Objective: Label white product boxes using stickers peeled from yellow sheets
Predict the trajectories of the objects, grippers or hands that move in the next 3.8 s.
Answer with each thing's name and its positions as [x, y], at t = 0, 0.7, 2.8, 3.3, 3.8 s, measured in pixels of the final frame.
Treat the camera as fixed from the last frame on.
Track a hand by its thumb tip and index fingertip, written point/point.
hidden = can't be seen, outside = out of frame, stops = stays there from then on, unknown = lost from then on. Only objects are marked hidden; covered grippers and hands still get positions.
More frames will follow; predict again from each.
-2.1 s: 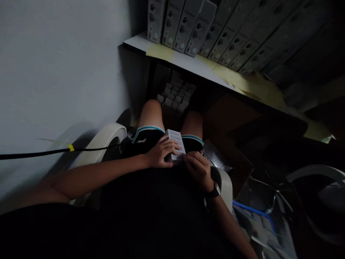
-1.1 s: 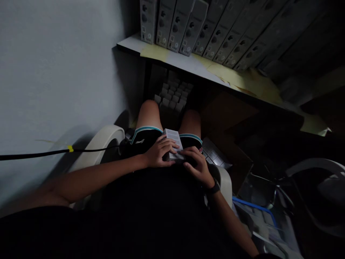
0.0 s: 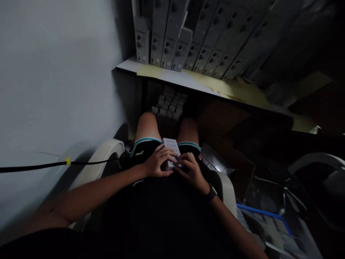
left hand: [171, 173]/[173, 162] [160, 141]/[157, 135] [151, 131]/[155, 131] [157, 134]/[160, 133] [179, 152]/[180, 149]

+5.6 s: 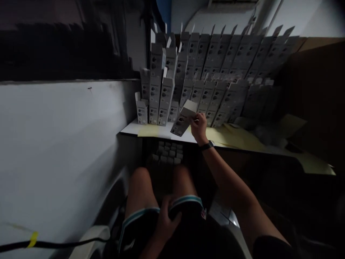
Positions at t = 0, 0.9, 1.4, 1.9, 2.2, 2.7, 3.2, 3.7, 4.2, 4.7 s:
white product box: [183, 119] [197, 234] [190, 251] [192, 252] outside outside outside outside outside outside
left hand: [179, 211]/[175, 197] [202, 238]/[175, 192] [188, 256]/[180, 212] outside/[194, 240] outside/[197, 244] outside/[180, 255] outside/[191, 249] [185, 258]/[196, 248] outside/[196, 246] outside/[195, 235]
right hand: [189, 118]/[192, 120] [202, 255]/[212, 212] outside/[199, 230] outside/[197, 238] [216, 252]/[194, 225] outside/[194, 247] outside/[190, 244] outside/[188, 246] outside/[186, 240] [201, 242]/[189, 226]

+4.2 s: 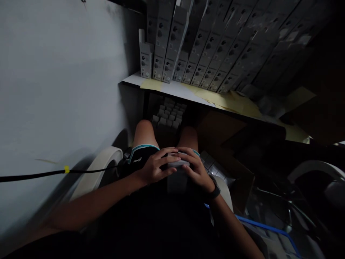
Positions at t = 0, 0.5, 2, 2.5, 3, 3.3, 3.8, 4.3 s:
white product box: [177, 175] [178, 171] [184, 131] [185, 87] [181, 82] stops
yellow sticker sheet: [212, 99] [212, 99] [212, 99] [212, 99] [217, 102] [215, 122] [193, 118] [188, 119]
left hand: [174, 169]/[180, 159] [177, 166]/[181, 155] [183, 127]/[173, 111] [186, 101]/[182, 88] [180, 94]/[176, 80] [180, 109]/[182, 101] [190, 109]/[186, 110] [187, 112]/[181, 106]
right hand: [182, 165]/[174, 155] [184, 159]/[178, 151] [185, 134]/[187, 121] [198, 96]/[195, 92] [221, 113]/[217, 109] [230, 117]/[227, 119] [202, 122]/[204, 117] [196, 120]/[192, 124]

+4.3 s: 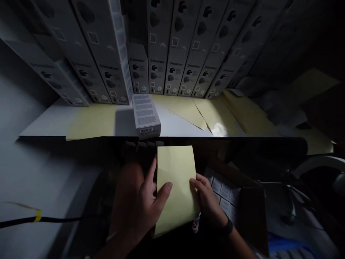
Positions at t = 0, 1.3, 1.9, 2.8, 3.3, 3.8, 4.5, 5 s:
yellow sticker sheet: [176, 187] [173, 192] [176, 217] [175, 225] [174, 230] [173, 230] [170, 215] [196, 161]
left hand: [171, 182]/[157, 156] [159, 176]/[159, 165] [174, 197]/[175, 191] [172, 201]/[173, 200] [170, 202]/[171, 206] [169, 203]/[172, 205] [159, 192]/[161, 196] [152, 186]/[156, 191]
right hand: [188, 179]/[183, 179] [188, 185]/[186, 193] [177, 199]/[183, 207] [178, 204]/[189, 211] [175, 207]/[185, 214] [174, 206]/[183, 213] [176, 204]/[188, 211] unknown

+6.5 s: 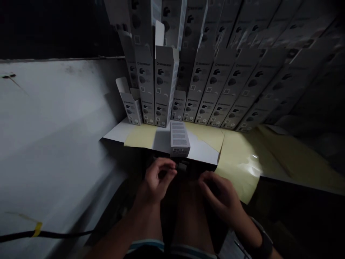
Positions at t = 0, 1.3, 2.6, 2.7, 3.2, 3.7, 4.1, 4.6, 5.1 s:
right hand: [201, 181]/[200, 183] [187, 147]/[186, 147] [187, 143]/[187, 145] [188, 142]/[188, 144] [187, 143]/[185, 144] [186, 144]/[184, 144] [186, 145]/[185, 146] [185, 152]/[184, 150] [182, 144]/[181, 144]

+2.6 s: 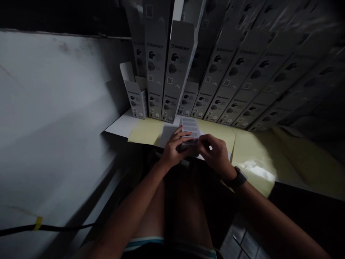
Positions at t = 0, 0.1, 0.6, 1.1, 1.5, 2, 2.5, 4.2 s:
white product box: [190, 134] [190, 134] [191, 134] [190, 133] [190, 133] [190, 132] [190, 134] outside
left hand: [194, 149]/[194, 139] [194, 149]/[194, 139] [195, 150]/[193, 138] [194, 149]/[193, 139] [194, 149]/[193, 140] [195, 151]/[193, 140] [195, 151]/[192, 139] [210, 253]/[204, 222]
right hand: [200, 143]/[200, 145] [201, 142]/[201, 144] [199, 144]/[198, 144] [198, 144]/[197, 145] [198, 146]/[198, 147] [196, 153]/[196, 151] [193, 144]/[192, 144] outside

